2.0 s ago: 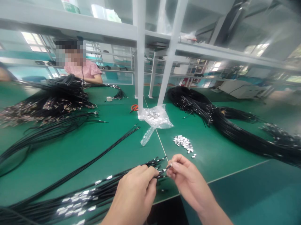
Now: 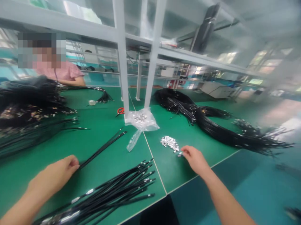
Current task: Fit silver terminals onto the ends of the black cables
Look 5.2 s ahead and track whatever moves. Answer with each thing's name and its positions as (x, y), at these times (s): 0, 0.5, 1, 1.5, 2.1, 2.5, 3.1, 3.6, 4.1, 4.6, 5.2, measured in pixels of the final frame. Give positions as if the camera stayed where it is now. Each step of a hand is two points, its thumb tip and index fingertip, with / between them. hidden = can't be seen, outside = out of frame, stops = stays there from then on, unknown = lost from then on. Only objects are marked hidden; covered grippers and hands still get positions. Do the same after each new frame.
black cable: (100, 151) (98, 155) (141, 187) (143, 181) (139, 185) (135, 192) (131, 195) (133, 180) (140, 179) (148, 178) (139, 189)
small silver terminal: (180, 153) (182, 153) (171, 160) (152, 172) (146, 181) (140, 190) (124, 199) hidden hidden hidden hidden
small silver terminal: hidden hidden hidden hidden hidden hidden hidden (173, 148) (171, 146) (154, 174) (143, 187)
left hand: (76, 164)/(76, 169) (77, 163)/(80, 158) (137, 193)/(147, 184) (137, 189)/(144, 192) (133, 194)/(142, 180) (135, 196)/(142, 189) (116, 205)/(119, 201) (130, 179)/(128, 190) (139, 183)/(144, 182) (142, 183)/(150, 182) (137, 191)/(147, 173)

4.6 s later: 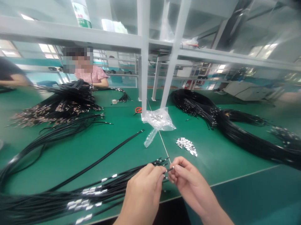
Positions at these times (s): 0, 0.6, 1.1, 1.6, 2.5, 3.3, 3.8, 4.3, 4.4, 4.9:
black cable: (166, 171) (158, 179) (168, 180) (141, 183) hidden hidden hidden hidden hidden hidden
black cable: hidden hidden hidden hidden (119, 134) (156, 173) (158, 176) (155, 178) (153, 179) (147, 178)
small silver terminal: (172, 168) (162, 178) hidden hidden hidden hidden hidden hidden hidden hidden
small silver terminal: hidden hidden hidden hidden (195, 151) (170, 171) (166, 172) (160, 177) (158, 178) (151, 176)
left hand: (161, 174)/(168, 175) (156, 180)/(165, 166) (167, 182)/(165, 181) (112, 200)/(112, 204) (106, 145)/(106, 146) (150, 175)/(156, 173) (151, 178)/(158, 178) (149, 181)/(158, 179) (147, 182)/(157, 175) (148, 178)/(152, 181)
right hand: (175, 166)/(176, 167) (162, 178)/(164, 179) (168, 178)/(169, 172) (166, 166)/(167, 173) (197, 153)/(196, 153) (171, 170)/(170, 167) (168, 172)/(168, 171) (161, 176)/(161, 176) (158, 178)/(159, 178) (156, 175)/(155, 176)

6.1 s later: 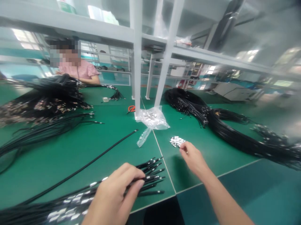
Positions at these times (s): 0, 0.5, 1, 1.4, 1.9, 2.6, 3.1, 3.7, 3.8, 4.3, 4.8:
black cable: (145, 179) (148, 178) (147, 177) (144, 177) (142, 179) (146, 179) (117, 182) hidden hidden hidden hidden
black cable: hidden hidden hidden hidden hidden hidden hidden (110, 133) (113, 127) (127, 147) (150, 169)
small silver terminal: (181, 146) (159, 173) (156, 176) (149, 178) (147, 178) (143, 181) (65, 208) hidden hidden hidden hidden
small silver terminal: hidden hidden hidden hidden hidden hidden hidden hidden hidden (183, 146) (171, 150)
left hand: (142, 180)/(144, 180) (142, 180)/(149, 180) (140, 180)/(147, 182) (138, 183)/(145, 172) (139, 181)/(144, 176) (145, 184)/(144, 183) (75, 189)/(79, 188) (100, 142)/(100, 143) (98, 143)/(99, 140) (113, 160)/(111, 156) (144, 172)/(148, 171)
right hand: (181, 150)/(180, 151) (159, 173)/(158, 174) (156, 175)/(156, 178) (150, 177)/(149, 179) (149, 178)/(146, 182) (151, 178)/(153, 174) (154, 165)/(154, 166) (188, 150)/(185, 151) (188, 151)/(184, 150) (186, 150)/(183, 151) (174, 152)/(171, 151)

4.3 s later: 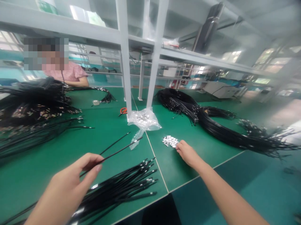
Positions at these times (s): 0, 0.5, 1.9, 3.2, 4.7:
black cable: (118, 152) (140, 173) (141, 177) stops
small silver terminal: (176, 146) (163, 151) (145, 176) hidden hidden
small silver terminal: hidden hidden hidden (173, 148) (147, 175)
left hand: (103, 167)/(100, 163) (134, 177)/(139, 175) (139, 179)/(148, 169) (138, 180)/(143, 179) (140, 182)/(145, 174)
right hand: (179, 150)/(176, 151) (166, 153)/(163, 153) (145, 176)/(146, 173) (172, 153)/(171, 153) (145, 176)/(148, 176)

